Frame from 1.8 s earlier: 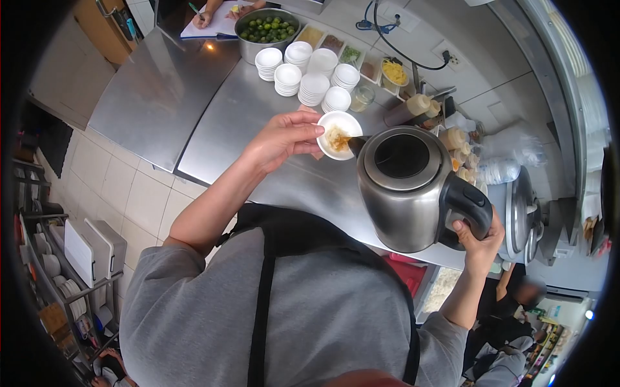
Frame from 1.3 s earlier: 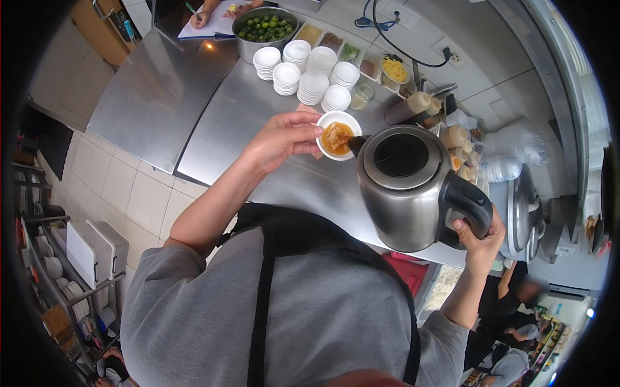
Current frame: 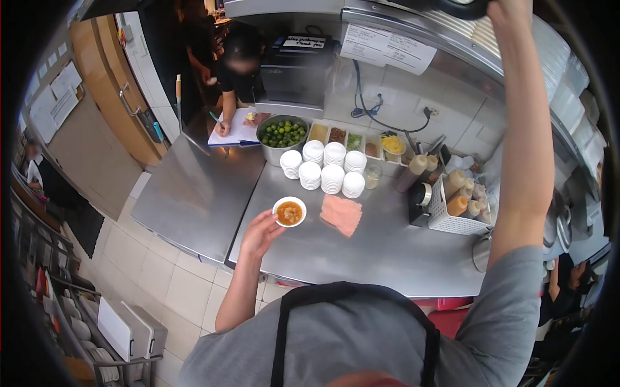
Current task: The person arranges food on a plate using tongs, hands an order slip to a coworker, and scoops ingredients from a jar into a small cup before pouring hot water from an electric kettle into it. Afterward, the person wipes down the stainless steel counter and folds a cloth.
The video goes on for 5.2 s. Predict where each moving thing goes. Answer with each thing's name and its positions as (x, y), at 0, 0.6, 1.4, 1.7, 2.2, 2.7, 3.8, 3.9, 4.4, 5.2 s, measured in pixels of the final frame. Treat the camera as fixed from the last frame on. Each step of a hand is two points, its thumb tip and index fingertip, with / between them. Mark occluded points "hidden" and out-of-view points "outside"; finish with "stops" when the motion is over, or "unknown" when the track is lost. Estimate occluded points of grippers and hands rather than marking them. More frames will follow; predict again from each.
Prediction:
small white cup of orange sauce: (289, 212) (264, 193) (271, 177) stops
pink cleaning cloth: (341, 215) (341, 215) (294, 201) (251, 250) (424, 266) (393, 230) (474, 302) (477, 298) (504, 290) (464, 260)
steel pot holding utensils: (482, 253) (482, 253) (482, 253) (482, 253) (482, 253) (482, 253) (482, 253) (482, 253) (487, 250) (417, 262)
left hand: (275, 212)/(277, 207) (255, 193)/(256, 192) (242, 192)/(243, 195) (223, 208)/(226, 209) (270, 204)/(272, 206) (273, 217)/(276, 219) (381, 238)/(379, 240) (426, 250)/(423, 253) (490, 247)/(488, 243) (418, 266)/(418, 256)
right hand: outside (445, 34)/(450, 24) (281, 208)/(278, 201) (246, 258)/(243, 253) (416, 262)/(430, 253) (387, 226)/(399, 217) (483, 300)/(489, 293) (487, 293)/(493, 287) (509, 288)/(516, 283) (463, 264)/(470, 253)

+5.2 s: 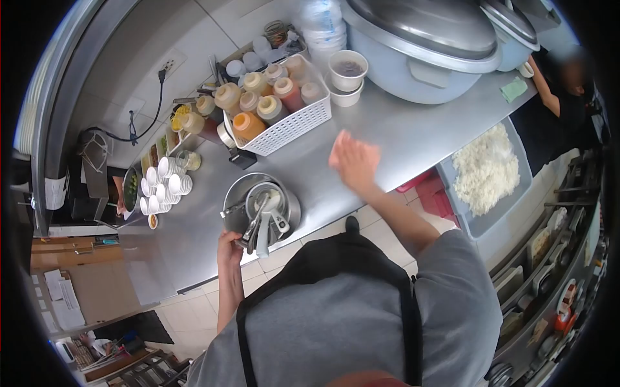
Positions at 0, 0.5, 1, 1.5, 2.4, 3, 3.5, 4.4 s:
pink cleaning cloth: (347, 152) (346, 116) (390, 114) (307, 254) (242, 253) (357, 188) (447, 133) (382, 187)
steel pot holding utensils: (263, 210) (245, 214) (240, 219) (209, 237) (199, 255) (311, 179) (363, 127) (370, 121)
left hand: (239, 232)/(239, 218) (227, 238)/(225, 228) (220, 243)/(218, 231) (195, 261)/(191, 250) (190, 276)/(186, 271) (283, 196)/(277, 190) (346, 143)/(338, 142) (264, 233)/(265, 230)
right hand: (342, 161)/(342, 142) (345, 121)/(336, 119) (379, 114)/(383, 103) (311, 237)/(309, 232) (246, 267)/(234, 265) (495, 174)/(498, 166) (439, 130)/(443, 116) (370, 188)/(377, 166)

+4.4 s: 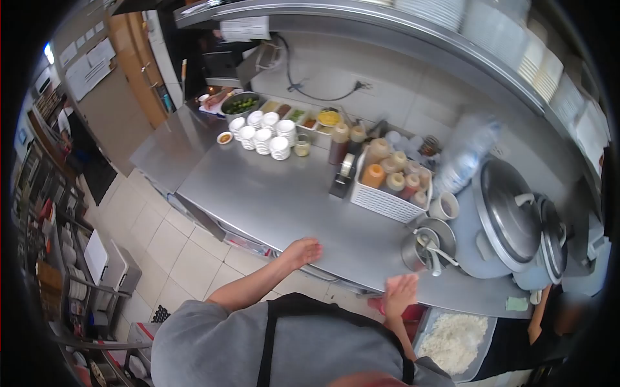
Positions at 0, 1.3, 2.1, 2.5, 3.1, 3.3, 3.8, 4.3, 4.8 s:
pink cleaning cloth: (401, 287) (256, 209) (304, 177) (301, 210) (369, 260) (302, 216) (334, 128) (346, 129) (311, 173)
left hand: (315, 240)/(316, 239) (205, 185)/(208, 186) (215, 46)/(216, 42) (232, 39)/(231, 34) (224, 49)/(226, 37) (232, 94)/(235, 83) (229, 163)/(233, 160) (235, 164)/(238, 162) (232, 166)/(236, 164)
right hand: (393, 282)/(411, 273) (245, 212)/(251, 200) (294, 176)/(305, 167) (291, 205)/(306, 196) (368, 243)/(378, 249) (299, 214)/(307, 205) (324, 126)/(328, 116) (344, 132)/(343, 126) (305, 162)/(308, 163)

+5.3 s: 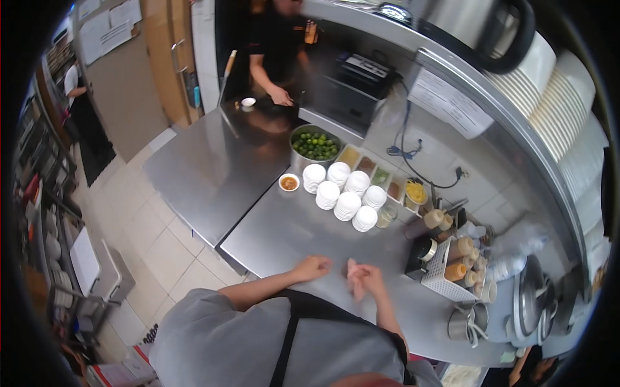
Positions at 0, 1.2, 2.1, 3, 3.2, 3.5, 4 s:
pink cleaning cloth: (356, 280) (340, 274) (351, 275) (373, 247) (358, 263) (378, 262) (352, 266)
left hand: (328, 267)/(330, 261) (331, 260)/(334, 258) (350, 255)/(352, 253) (330, 220)/(336, 215) (335, 236)/(341, 215) (336, 237)/(337, 234) (346, 253)/(348, 247)
right hand: (359, 270)/(357, 265) (364, 280)/(367, 277) (368, 279)/(374, 265) (412, 257)/(421, 241) (400, 267)/(405, 255) (410, 272)/(413, 270) (368, 275)/(365, 266)

